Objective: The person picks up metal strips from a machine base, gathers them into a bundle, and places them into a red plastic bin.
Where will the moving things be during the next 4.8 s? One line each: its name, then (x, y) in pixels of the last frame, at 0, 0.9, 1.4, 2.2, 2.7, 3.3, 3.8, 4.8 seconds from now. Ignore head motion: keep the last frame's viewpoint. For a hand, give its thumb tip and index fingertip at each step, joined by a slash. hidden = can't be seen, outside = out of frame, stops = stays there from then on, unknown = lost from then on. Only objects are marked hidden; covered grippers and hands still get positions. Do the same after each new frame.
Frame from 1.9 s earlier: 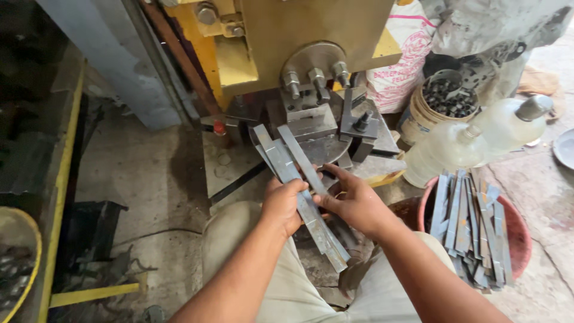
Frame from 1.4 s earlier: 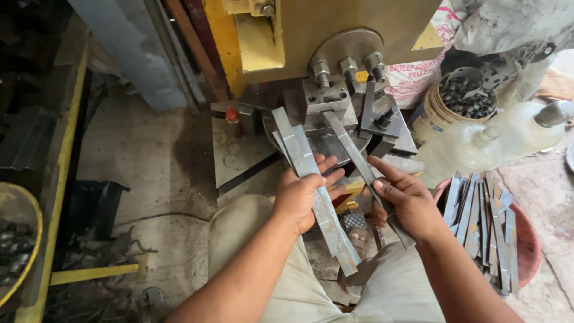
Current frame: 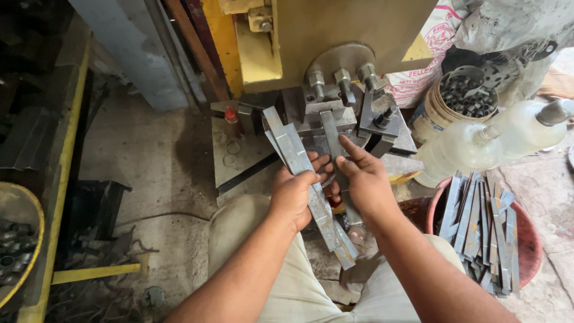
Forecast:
flat metal strip: hidden hidden hidden hidden hidden hidden (328, 181) (361, 176)
right hand: (338, 160)/(338, 136) (341, 182)/(347, 179) (342, 163)/(333, 147) (325, 146)/(318, 135) (326, 146)/(317, 135) (346, 156)/(333, 154) (558, 231)/(565, 220) (368, 184)/(358, 176)

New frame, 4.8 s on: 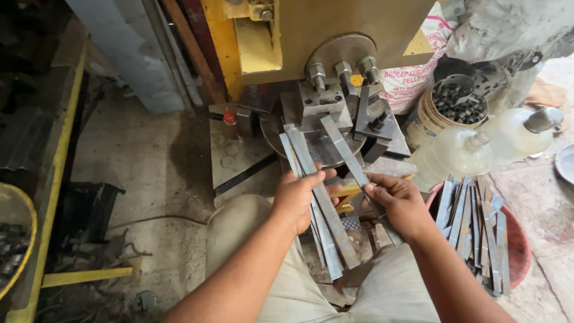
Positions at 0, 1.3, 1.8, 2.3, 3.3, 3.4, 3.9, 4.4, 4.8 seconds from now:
bundle of metal strips: (317, 199) (308, 198) (309, 199) (305, 197) (304, 197) (304, 197) (305, 198) (304, 196) (293, 185)
flat metal strip: (361, 179) (339, 170) (341, 169) (342, 170) (349, 176) (342, 173) stops
left hand: (321, 174)/(320, 166) (314, 167)/(310, 166) (314, 167)/(310, 165) (308, 165)/(307, 164) (306, 165)/(305, 164) (306, 165)/(305, 163) (307, 165)/(310, 163) (307, 165)/(312, 162) (284, 163)/(281, 157)
right hand: (368, 187)/(358, 179) (337, 159)/(337, 141) (338, 156)/(337, 138) (347, 158)/(328, 129) (347, 164)/(345, 145) (336, 159)/(338, 138) (334, 155)/(336, 134) (335, 154)/(333, 137) (352, 144)/(342, 136)

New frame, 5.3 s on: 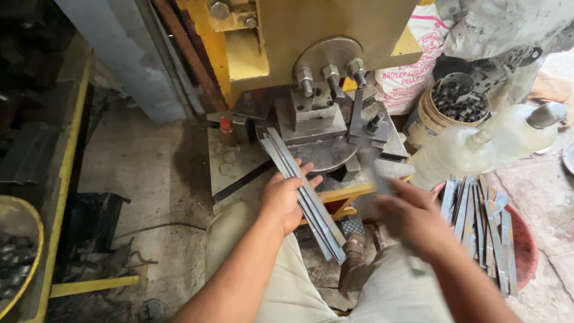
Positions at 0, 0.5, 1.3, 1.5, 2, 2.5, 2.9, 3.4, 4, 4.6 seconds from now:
flat metal strip: hidden (319, 185) (350, 182) (355, 183) (346, 184) (336, 179) (335, 175) (335, 174) (336, 175) (350, 190)
left hand: (301, 184)/(299, 163) (314, 182)/(315, 172) (309, 178)/(310, 169) (310, 179)/(313, 171) (302, 172)/(309, 169) (307, 172)/(313, 170) (311, 172)/(322, 169) (311, 172)/(321, 167) (305, 169)/(309, 167) (296, 165)/(301, 164)
right hand: (390, 199)/(381, 184) (536, 231)/(555, 219) (354, 188)/(348, 164) (359, 191)/(352, 166) (355, 187)/(342, 165) (339, 172)/(333, 149) (336, 162)/(332, 138) (335, 160)/(331, 137) (347, 161)/(334, 131) (343, 186)/(334, 176)

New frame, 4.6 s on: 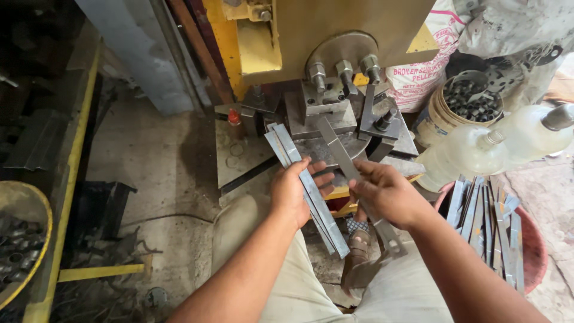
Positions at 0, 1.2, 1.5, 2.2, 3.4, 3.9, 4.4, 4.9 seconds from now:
bundle of metal strips: (308, 189) (309, 190) (310, 190) (315, 191) (310, 194) (319, 195) (321, 187) (308, 182)
flat metal strip: (359, 187) (342, 171) (342, 171) (343, 177) hidden hidden hidden hidden
flat metal strip: hidden hidden hidden hidden (323, 184) (334, 187) (352, 176) (333, 170)
left hand: (304, 160)/(309, 159) (310, 164)/(316, 160) (311, 164)/(316, 160) (313, 175)/(311, 157) (318, 179)/(317, 162) (322, 178)/(327, 162) (326, 176)/(330, 152) (310, 169)/(316, 146)
right hand: (351, 182)/(342, 172) (334, 150)/(326, 137) (333, 148)/(325, 134) (340, 162)/(327, 153) unknown

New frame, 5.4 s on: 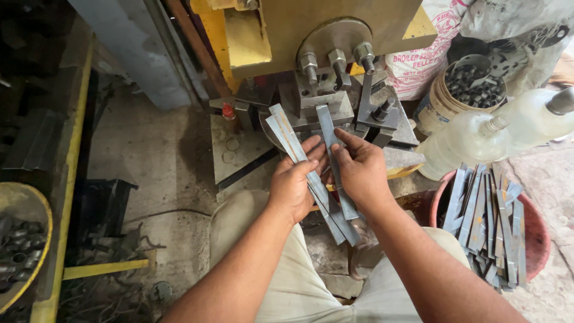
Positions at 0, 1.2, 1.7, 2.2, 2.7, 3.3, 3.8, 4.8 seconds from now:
bundle of metal strips: (311, 176) (302, 178) (305, 179) (312, 182) (311, 182) (312, 182) (312, 183) (299, 180)
flat metal strip: (336, 162) (346, 183) (364, 175) (341, 165) (340, 166) (339, 165) (340, 162) (535, 246)
left hand: (314, 162)/(318, 138) (302, 160)/(301, 142) (305, 163)/(305, 147) (316, 165)/(319, 148) (317, 166)/(320, 147) (316, 164)/(320, 148) (315, 164)/(320, 150) (306, 166)/(302, 151)
right hand: (334, 145)/(332, 131) (336, 171)/(330, 164) (348, 156)/(336, 156) (334, 131)/(323, 137) (332, 131)/(319, 133) (332, 131)/(322, 136) (340, 127)/(327, 132) (519, 233)/(514, 234)

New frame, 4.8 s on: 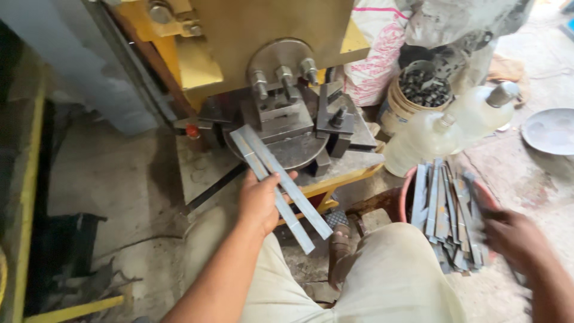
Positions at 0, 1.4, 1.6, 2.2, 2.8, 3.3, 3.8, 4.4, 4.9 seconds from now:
bundle of metal strips: (272, 191) (284, 189) (283, 187) (279, 186) (279, 186) (279, 187) stops
flat metal strip: (286, 181) (321, 181) (316, 176) (308, 172) (309, 171) (306, 172) (318, 174) (311, 174) (308, 170)
left hand: (277, 176)/(272, 163) (287, 175)/(297, 153) (285, 174)/(295, 153) (280, 170)/(290, 150) (281, 170)/(291, 149) (281, 172)/(289, 154) (270, 166)/(281, 160) (272, 163)/(288, 152) (271, 163)/(287, 150)
right hand: (481, 219)/(478, 221) (329, 185)/(315, 158) (322, 176)/(311, 150) (309, 164)/(302, 136) (309, 163)/(302, 134) (313, 161)/(299, 130) (321, 194)/(319, 179) (302, 173)/(307, 144) (297, 166)/(302, 136)

